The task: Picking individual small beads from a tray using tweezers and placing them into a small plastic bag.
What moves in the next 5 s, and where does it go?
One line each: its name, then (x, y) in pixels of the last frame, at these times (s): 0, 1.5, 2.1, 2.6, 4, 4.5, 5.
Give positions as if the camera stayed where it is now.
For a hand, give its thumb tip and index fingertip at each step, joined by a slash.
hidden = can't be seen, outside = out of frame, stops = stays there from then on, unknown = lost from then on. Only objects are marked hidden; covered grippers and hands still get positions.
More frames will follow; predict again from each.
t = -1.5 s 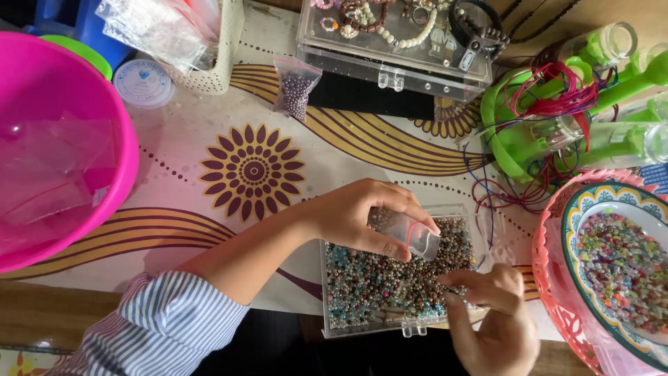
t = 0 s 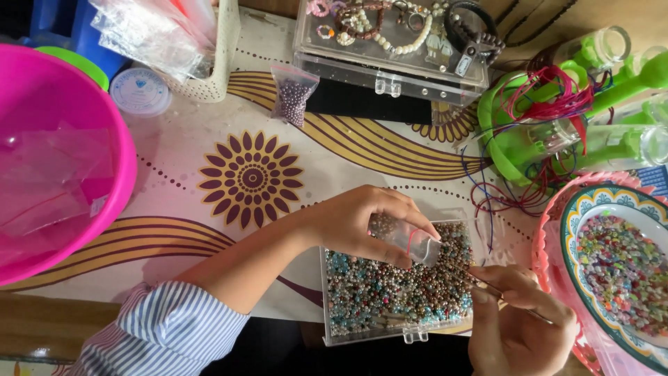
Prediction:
metal tweezers: (505, 297) (427, 312) (423, 313) (464, 302) (410, 298) (418, 287) (495, 286)
right hand: (478, 291)/(517, 299) (424, 307)/(427, 308) (425, 312)/(422, 312) (458, 301)/(484, 318) (403, 300)/(410, 300) (409, 287)/(414, 285) (472, 278)/(504, 286)

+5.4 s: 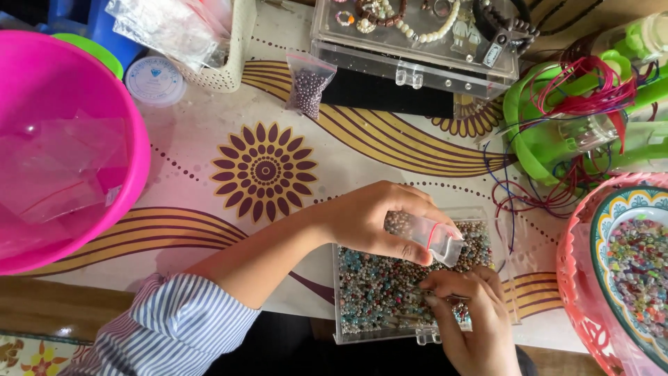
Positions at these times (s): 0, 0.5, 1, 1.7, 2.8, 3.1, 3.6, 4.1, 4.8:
metal tweezers: (440, 297) (501, 308) (438, 298) (433, 299) (431, 299) (494, 300) (430, 296) (438, 303) (522, 297)
right hand: (438, 294)/(438, 296) (489, 304)/(517, 315) (431, 296)/(437, 302) (427, 293)/(425, 294) (428, 292)/(425, 299) (490, 300)/(515, 312) (423, 293)/(421, 294) (427, 299)/(429, 307) (514, 294)/(547, 309)

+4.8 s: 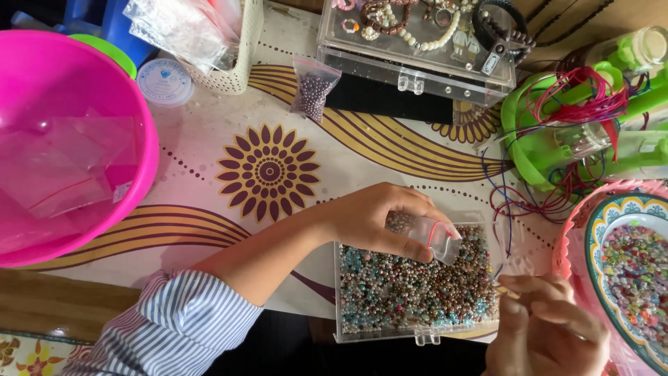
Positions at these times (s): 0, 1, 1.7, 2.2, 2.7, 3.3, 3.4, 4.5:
metal tweezers: (520, 298) (474, 265) (438, 297) (431, 294) (519, 295) (467, 298) (490, 302) (432, 283)
right hand: (512, 295)/(544, 309) (461, 266)/(464, 263) (427, 301)/(435, 302) (422, 287)/(424, 295) (498, 285)/(531, 294) (460, 292)/(472, 303) (488, 297)/(517, 314) (420, 279)/(423, 280)

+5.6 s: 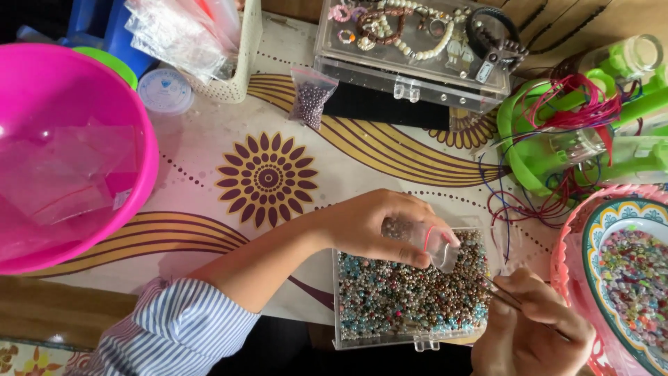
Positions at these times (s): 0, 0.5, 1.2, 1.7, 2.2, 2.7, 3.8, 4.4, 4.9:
metal tweezers: (518, 305) (438, 287) (432, 285) (434, 285) (437, 283) (489, 321) (444, 280) (509, 317) (471, 289)
left hand: (423, 264)/(452, 246) (428, 257)/(455, 228) (426, 265)/(453, 230) (426, 265)/(454, 233) (424, 268)/(454, 233) (424, 272)/(457, 236) (424, 269)/(456, 237) (422, 272)/(457, 235) (426, 269)/(459, 232)
right hand: (502, 302)/(536, 309) (428, 281)/(430, 282) (417, 278)/(424, 281) (427, 280)/(426, 282) (424, 280)/(428, 279) (480, 318)/(505, 331) (430, 282)/(441, 276) (492, 314)/(528, 327) (462, 293)/(486, 286)

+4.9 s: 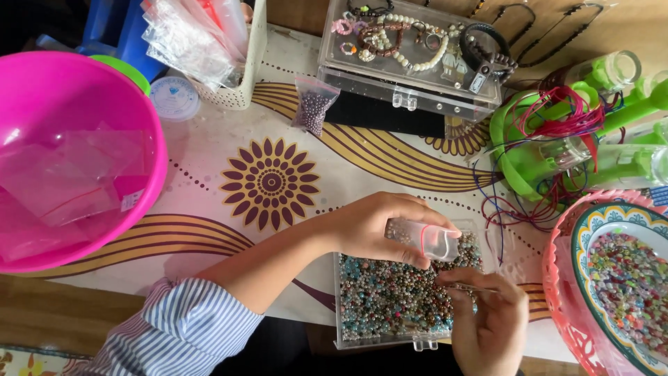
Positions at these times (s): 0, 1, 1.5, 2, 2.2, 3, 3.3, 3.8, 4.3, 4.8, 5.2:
metal tweezers: (467, 287) (500, 304) (443, 292) (429, 286) (457, 307) (429, 292) (428, 294) (514, 312) (426, 290) stops
right hand: (458, 292)/(481, 284) (491, 302)/(533, 317) (441, 297)/(447, 295) (423, 289)/(423, 279) (462, 302)/(473, 315) (426, 295)/(426, 290) (427, 295)/(428, 294) (507, 309)/(537, 314) (424, 291)/(421, 289) (422, 291)/(420, 287) (424, 293)/(427, 290)

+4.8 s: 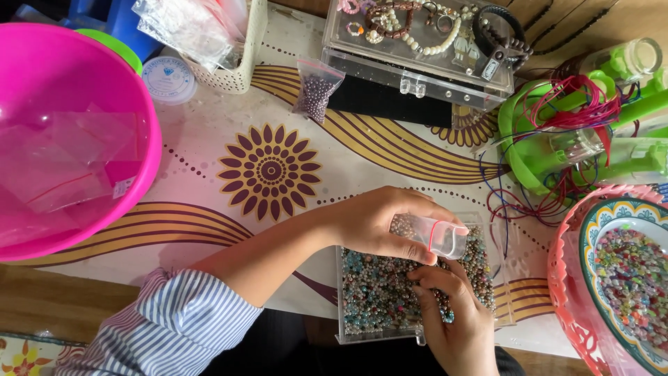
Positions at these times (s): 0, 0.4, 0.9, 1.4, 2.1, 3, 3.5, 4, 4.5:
metal tweezers: (428, 285) (431, 286) (457, 286) (427, 281) (427, 282) (506, 308) (440, 291) (440, 296) (542, 339)
right hand: (425, 286)/(424, 282) (427, 288)/(431, 285) (455, 288)/(464, 294) (422, 286)/(422, 274) (422, 286)/(423, 278) (500, 308)/(531, 309) (432, 288)/(437, 289) (430, 293)/(433, 294) (556, 314)/(535, 346)

